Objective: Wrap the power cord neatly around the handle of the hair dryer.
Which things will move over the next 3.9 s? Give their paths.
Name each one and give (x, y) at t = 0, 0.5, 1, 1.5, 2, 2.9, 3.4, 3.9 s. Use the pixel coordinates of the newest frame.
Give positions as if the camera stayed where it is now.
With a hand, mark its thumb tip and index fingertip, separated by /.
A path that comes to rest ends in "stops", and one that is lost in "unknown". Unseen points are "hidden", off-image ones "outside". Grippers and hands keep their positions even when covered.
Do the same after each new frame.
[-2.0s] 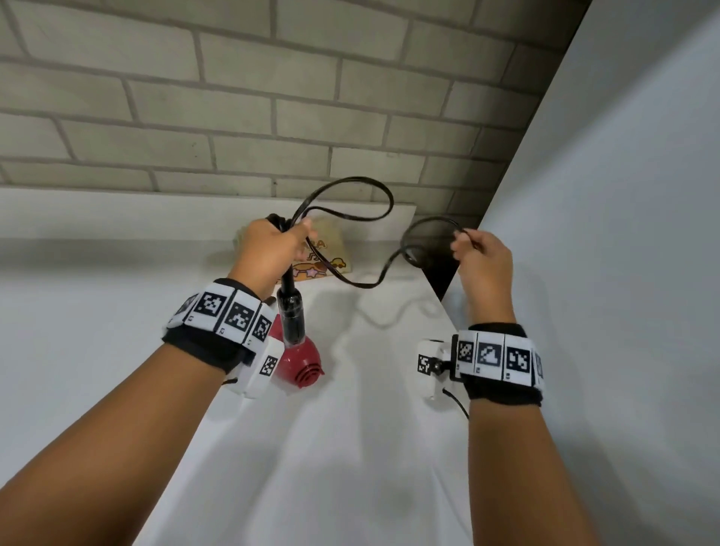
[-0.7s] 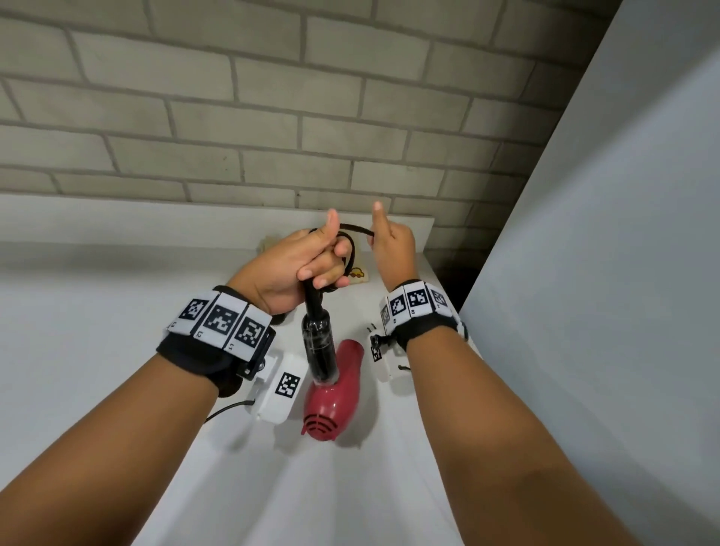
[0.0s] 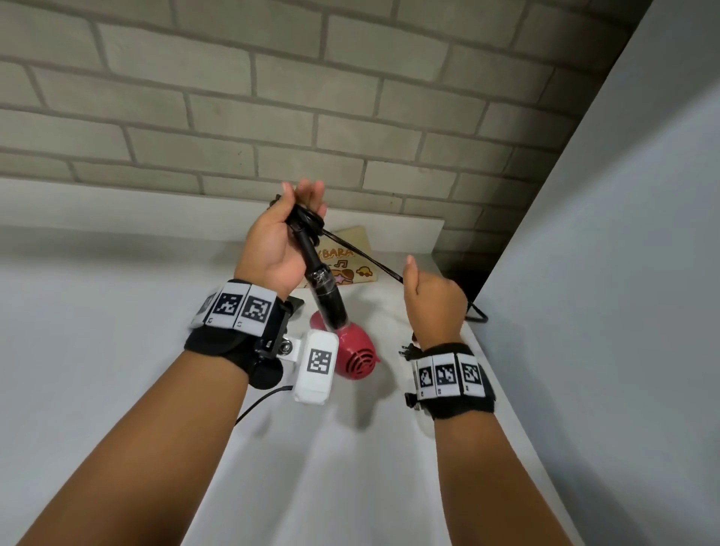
red hair dryer with black handle: (348, 343) (337, 341) (355, 389) (336, 362) (349, 347) (333, 377) (344, 367) (323, 342)
black power cord: (309, 222) (349, 217) (374, 241) (334, 238) (311, 228) (364, 240) (329, 220) (313, 206)
left hand: (292, 183)/(310, 180) (375, 203)/(395, 218) (384, 206)/(406, 251) (345, 204)/(377, 198) (296, 186)/(326, 188) (390, 252)/(375, 289) (290, 163)/(319, 198) (338, 200)/(363, 202)
right hand: (407, 259)/(414, 303) (457, 141)/(430, 199) (403, 134)/(400, 186) (390, 200)/(382, 246) (397, 249)/(396, 288) (392, 213)/(377, 201) (398, 254)/(384, 262) (431, 250)/(439, 284)

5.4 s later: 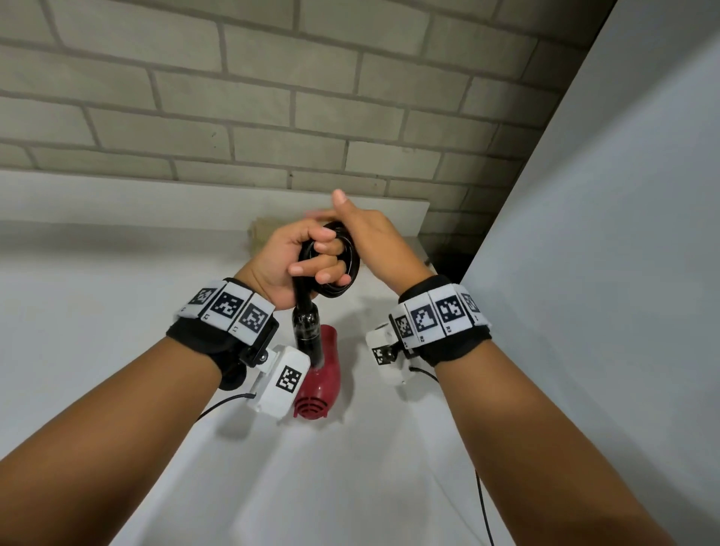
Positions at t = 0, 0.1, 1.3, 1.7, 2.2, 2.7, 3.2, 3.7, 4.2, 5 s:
red hair dryer with black handle: (318, 377) (320, 377) (325, 402) (317, 399) (317, 381) (326, 376) (317, 362) (325, 364) (322, 362) (330, 362)
black power cord: (338, 261) (333, 262) (331, 276) (329, 298) (322, 254) (317, 261) (295, 244) (328, 246) (327, 246) (331, 237)
left hand: (339, 235)/(319, 248) (336, 238)/(321, 251) (328, 208)/(322, 265) (340, 220)/(335, 279) (300, 187)/(319, 251) (313, 196)/(318, 241) (264, 179)/(284, 226) (304, 180)/(313, 235) (310, 178)/(310, 226) (302, 171)/(318, 223)
right hand: (335, 192)/(313, 229) (332, 195)/(339, 254) (323, 212)/(320, 254) (342, 234)/(330, 272) (334, 199)/(327, 255) (321, 204)/(321, 259) (335, 306)/(342, 318) (347, 243)/(343, 242) (350, 244)/(347, 242) (363, 226)/(381, 183)

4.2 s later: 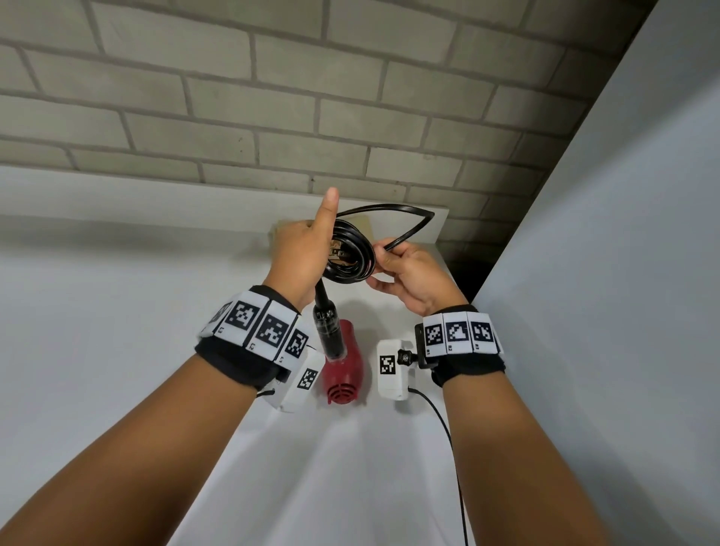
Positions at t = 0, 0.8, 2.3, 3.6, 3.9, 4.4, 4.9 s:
red hair dryer with black handle: (341, 366) (349, 367) (354, 358) (352, 365) stops
left hand: (335, 184)/(333, 231) (328, 177)/(341, 228) (346, 198)/(334, 211) (352, 198)/(355, 232) (350, 194)/(357, 225) stops
right hand: (371, 249)/(368, 248) (385, 232)/(404, 190) (467, 28)/(440, 37) (353, 252)/(350, 250) (351, 257)/(351, 253) (359, 260)/(351, 250) (388, 222)/(360, 225)

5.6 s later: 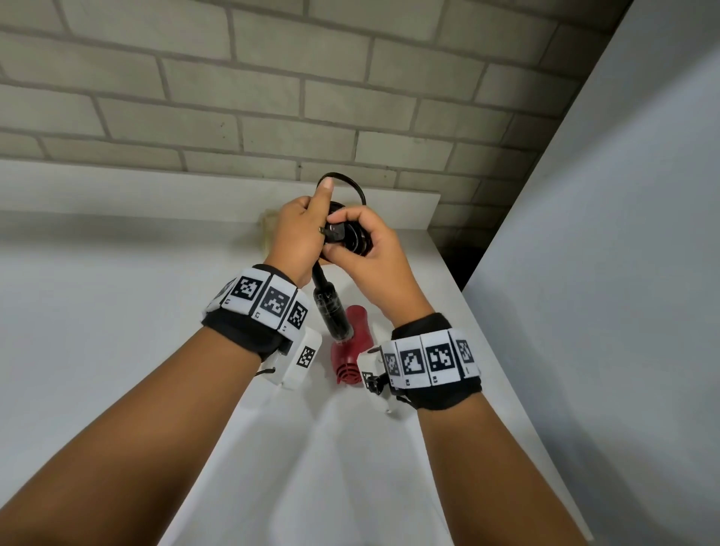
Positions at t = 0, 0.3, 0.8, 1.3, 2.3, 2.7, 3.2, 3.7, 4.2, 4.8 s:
black power cord: (349, 232) (333, 232) (337, 238) (343, 238) (352, 236) (352, 236) (351, 238) (343, 229) (340, 228) (327, 234)
left hand: (329, 176)/(332, 215) (328, 175)/(335, 216) (337, 192)/(338, 217) (337, 179)/(327, 196) (352, 187)/(340, 218) (347, 181)/(349, 218) (348, 184)/(348, 210) (345, 182)/(349, 194) (342, 186)/(323, 214) (320, 183)/(317, 215)
right hand: (327, 249)/(328, 222) (332, 232)/(332, 226) (351, 185)/(359, 182) (440, 69)/(441, 77) (364, 231)/(348, 215) (359, 218)/(355, 221) (345, 245)/(340, 240) (358, 182)/(329, 211) (319, 237)/(330, 277) (374, 215)/(366, 209)

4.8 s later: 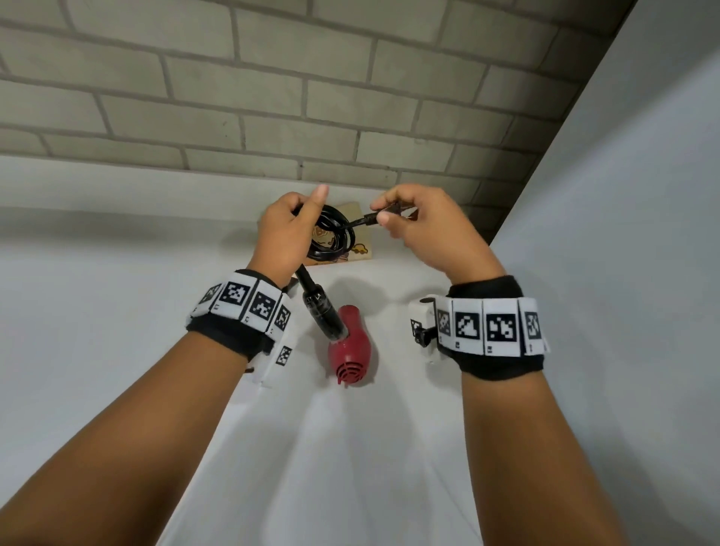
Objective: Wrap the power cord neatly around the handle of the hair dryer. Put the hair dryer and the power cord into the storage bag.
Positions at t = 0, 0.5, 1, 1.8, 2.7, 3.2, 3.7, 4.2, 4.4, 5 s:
red hair dryer with black handle: (350, 348) (348, 348) (346, 351) (340, 349) (337, 340) (327, 330) (241, 310) (240, 309) (259, 309) (325, 309)
black power cord: (330, 233) (328, 229) (337, 241) (336, 236) (360, 228) (336, 224) (242, 198) (237, 202) (262, 203) (330, 207)
black dryer nozzle: hidden hidden hidden hidden (276, 288) (276, 288) (272, 281) (288, 286) (311, 279) (375, 307)
left hand: (324, 182)/(320, 214) (317, 177)/(323, 212) (331, 172)/(337, 207) (318, 181)/(334, 219) (353, 310)/(338, 305) (319, 294)/(316, 279) (223, 270)/(220, 252) (224, 269)/(221, 253) (246, 269)/(244, 253) (315, 265)/(318, 256)
right hand: (377, 215)/(369, 208) (339, 217)/(340, 213) (365, 219)/(347, 255) (371, 205)/(352, 245) (398, 214)/(368, 233) (389, 213)/(351, 232) (280, 287)/(279, 259) (291, 294)/(293, 285) (290, 281)/(305, 282) (372, 276)/(377, 297)

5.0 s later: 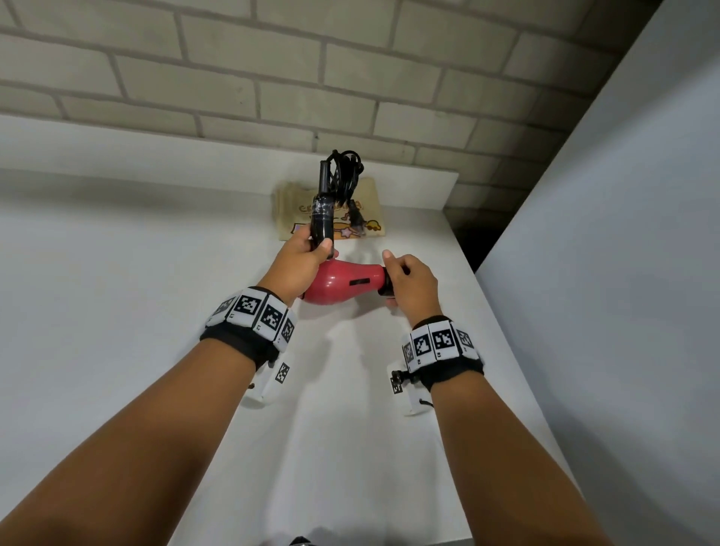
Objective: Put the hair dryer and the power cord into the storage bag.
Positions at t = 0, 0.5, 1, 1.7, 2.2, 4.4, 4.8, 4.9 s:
red hair dryer with black handle: (338, 281) (341, 280) (338, 286) (333, 283) (328, 291) (321, 346) stops
black power cord: (345, 177) (343, 182) (327, 193) (336, 190) (336, 204) (300, 260) stops
black dryer nozzle: (388, 280) (391, 278) (385, 280) (389, 278) (381, 290) (373, 323) stops
left hand: (329, 236)/(331, 228) (336, 232)/(341, 227) (335, 240)/(334, 241) (334, 232)/(331, 233) (330, 245)/(330, 250) unknown
right hand: (386, 251)/(389, 273) (390, 248)/(385, 265) (382, 250)/(381, 271) (399, 224)/(369, 257) (391, 232)/(358, 262) unknown

